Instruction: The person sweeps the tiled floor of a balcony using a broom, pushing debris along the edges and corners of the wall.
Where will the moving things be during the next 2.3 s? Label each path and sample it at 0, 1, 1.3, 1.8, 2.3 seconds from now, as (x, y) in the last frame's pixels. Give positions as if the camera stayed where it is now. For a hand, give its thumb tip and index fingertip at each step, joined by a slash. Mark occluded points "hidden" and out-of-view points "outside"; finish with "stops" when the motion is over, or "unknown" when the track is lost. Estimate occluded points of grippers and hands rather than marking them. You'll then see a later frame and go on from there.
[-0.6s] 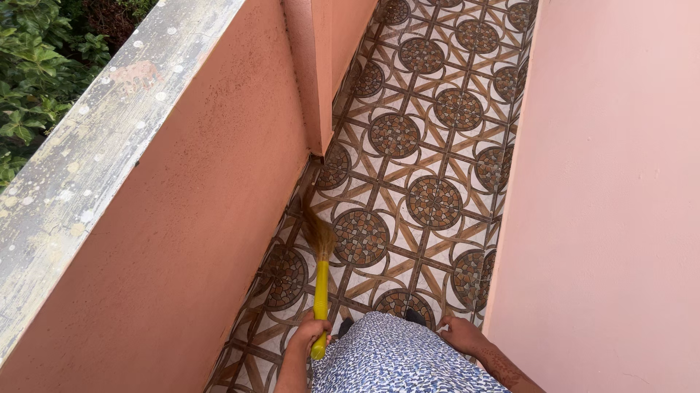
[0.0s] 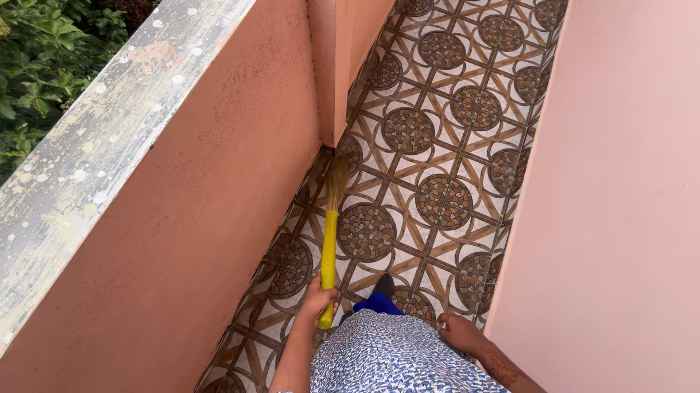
yellow-handled grass broom: (330, 238) (325, 231) (310, 248) (359, 244) (294, 263)
left hand: (337, 297)/(323, 273) (337, 287)/(319, 266) (326, 290)/(320, 282) (350, 290)/(343, 263) (309, 308)/(298, 292)
right hand: (439, 332)/(439, 325) (443, 315)/(444, 309) (441, 318)/(441, 311) (446, 319)/(446, 312) (440, 318)/(441, 312)

